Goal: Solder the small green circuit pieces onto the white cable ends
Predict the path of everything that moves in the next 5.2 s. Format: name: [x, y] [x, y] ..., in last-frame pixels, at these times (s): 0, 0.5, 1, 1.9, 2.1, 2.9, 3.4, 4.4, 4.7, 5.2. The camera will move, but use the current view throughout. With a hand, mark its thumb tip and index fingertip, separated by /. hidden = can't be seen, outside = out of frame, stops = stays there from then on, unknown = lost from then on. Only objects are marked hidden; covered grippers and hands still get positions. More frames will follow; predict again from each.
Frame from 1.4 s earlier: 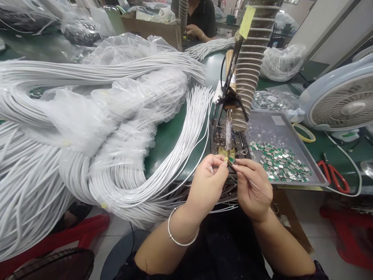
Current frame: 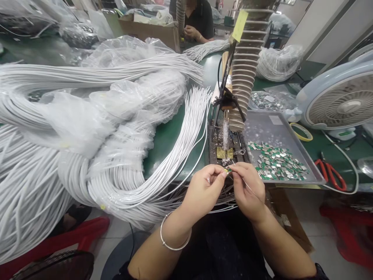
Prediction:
small green circuit piece: [228, 170] [226, 164] [225, 159] [224, 156] [224, 156] [226, 171] hidden hidden hidden hidden
thin solder wire: [247, 185] [255, 184] [251, 183] [250, 180] [250, 180] [255, 190] [287, 168] [282, 152] [282, 152] [275, 167]
single white cable: [223, 173] [221, 171] [221, 167] [219, 164] [219, 164] [223, 177] hidden hidden hidden hidden
single white cable: hidden hidden hidden hidden hidden hidden [225, 189] [223, 176] stops
left hand: [227, 174]/[229, 177] [227, 171]/[225, 175] [224, 167]/[222, 169] [225, 163]/[221, 167] [225, 164]/[223, 167] [222, 177]/[225, 183] [225, 181]/[225, 189] [224, 174]/[218, 178] [222, 173]/[220, 181] [225, 173]/[220, 181]
right hand: [235, 175]/[228, 169] [241, 177]/[235, 171] [237, 174]/[230, 170] [234, 170]/[228, 167] [234, 171]/[227, 166] [238, 183]/[230, 178] [271, 159]/[262, 155] [270, 152]/[265, 151] [268, 150]/[265, 150] [256, 162]/[251, 163]

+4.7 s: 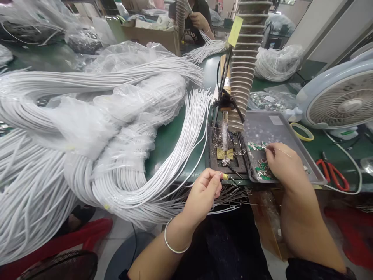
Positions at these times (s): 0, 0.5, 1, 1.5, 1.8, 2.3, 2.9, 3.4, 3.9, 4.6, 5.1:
small green circuit piece: hidden [248, 160] [228, 169] [227, 169] [226, 167] [228, 164] [228, 160] [228, 160] [228, 165] stops
thin solder wire: [282, 152] [275, 167] [253, 180] [253, 183] [258, 191] [252, 187] [250, 184] [250, 184] [252, 182] [248, 185] [253, 182]
single white cable: [223, 177] [223, 174] [222, 170] [221, 170] [220, 168] [222, 165] [222, 162] [222, 162] [222, 167] [221, 174] [220, 172]
left hand: [222, 173]/[221, 181] [225, 173]/[220, 181] [226, 172]/[222, 179] [224, 172]/[221, 178] [224, 170]/[221, 176] [225, 166]/[222, 172] [225, 164]/[222, 168] [225, 164]/[222, 169] [224, 168]/[223, 173] [226, 172]/[227, 175] [225, 170]/[224, 173]
right hand: [269, 150]/[265, 150] [255, 163]/[251, 164] [234, 175]/[231, 174] [234, 176]/[229, 172] [245, 180]/[243, 165] [238, 175]/[231, 170] [236, 173]/[229, 167] [236, 172]/[229, 167] [242, 173]/[234, 165] [238, 174]/[230, 168] [240, 174]/[233, 169]

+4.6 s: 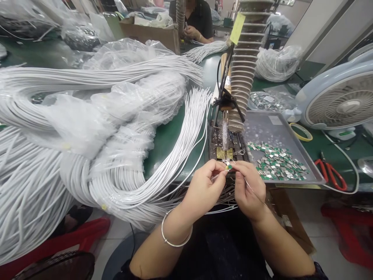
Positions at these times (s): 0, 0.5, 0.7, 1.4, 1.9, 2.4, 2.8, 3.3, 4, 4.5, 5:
small green circuit piece: [229, 166] [228, 163] [227, 162] [224, 155] [224, 155] [224, 168] [229, 197] hidden hidden hidden hidden
thin solder wire: [248, 185] [253, 182] [252, 183] [249, 177] [249, 178] [248, 188] [248, 211] [251, 206] [253, 207] [248, 206] [244, 214]
bundle of white cables with soldered ends: [174, 202] [174, 202] [174, 202] [174, 202] [174, 202] [174, 202] [174, 202] [199, 209] [195, 202] [181, 206] [163, 211]
single white cable: [220, 173] [219, 172] [219, 170] [216, 166] [216, 166] [216, 178] [222, 204] hidden hidden hidden hidden
left hand: [226, 172]/[227, 175] [225, 170]/[224, 172] [224, 167]/[224, 171] [223, 163]/[222, 166] [223, 164]/[221, 166] [222, 175]/[222, 179] [225, 202]/[231, 196] [221, 210]/[226, 201] [211, 202]/[211, 193] unknown
right hand: [238, 174]/[230, 168] [240, 174]/[233, 169] [238, 174]/[231, 171] [235, 170]/[228, 165] [235, 170]/[227, 166] [236, 181]/[227, 176] [239, 204]/[232, 199] [257, 206]/[251, 204] [260, 205]/[257, 207] [250, 207]/[246, 207] [245, 217]/[243, 216]

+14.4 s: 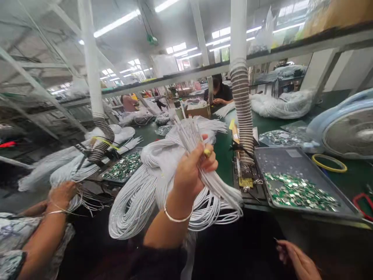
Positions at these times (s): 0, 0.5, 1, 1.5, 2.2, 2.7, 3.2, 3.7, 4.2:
small green circuit piece: hidden hidden hidden hidden hidden hidden hidden [257, 190] [246, 193]
thin solder wire: [277, 240] [287, 238] [274, 230] [265, 219] [264, 212] [318, 200] [314, 197] [274, 198] [264, 199]
bundle of white cables with bare ends: [201, 159] [240, 239] [234, 215] [233, 204] [229, 202] [228, 196] [227, 195] [228, 193] [232, 193]
left hand: [204, 141]/[206, 138] [251, 249]/[260, 264] [244, 211]/[246, 220] [244, 203]/[245, 207] [241, 199]/[243, 202] [240, 194]/[241, 199] [239, 192]/[241, 198] [241, 192]/[241, 195] [243, 194]/[245, 196]
right hand: [286, 247]/[277, 246] [298, 250]/[285, 245] [289, 240]/[276, 241] [265, 222]/[255, 221] [263, 215]/[255, 215] [300, 192]/[295, 190] [298, 191]/[293, 192] [264, 194]/[258, 191] [250, 196]/[248, 195]

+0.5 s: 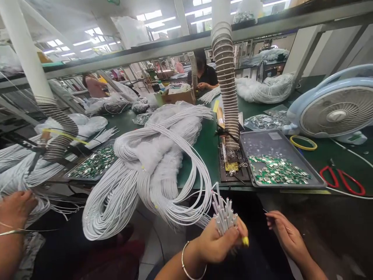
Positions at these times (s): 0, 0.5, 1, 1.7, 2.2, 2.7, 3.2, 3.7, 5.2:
small green circuit piece: hidden hidden hidden hidden hidden hidden [241, 174] [231, 177] [230, 170]
thin solder wire: [266, 212] [256, 207] [248, 199] [248, 194] [294, 177] [290, 175] [257, 179] [248, 182] [245, 185]
bundle of white cables with bare ends: [226, 222] [220, 199] [219, 189] [215, 188] [214, 182] [214, 181] [214, 179] [218, 179] [218, 171]
left hand: [236, 230]/[244, 240] [229, 194]/[231, 202] [230, 188]/[231, 191] [226, 183]/[228, 186] [226, 179]/[227, 183] [225, 177]/[227, 182] [227, 177]/[227, 180] [228, 179]/[231, 180] [227, 172]/[228, 172]
right hand: [275, 220]/[265, 217] [269, 214]/[258, 216] [249, 202]/[240, 203] [247, 196]/[239, 197] [279, 171]/[274, 170] [277, 170]/[273, 171] [248, 177]/[243, 174] [235, 180]/[233, 179] [236, 181]/[230, 176]

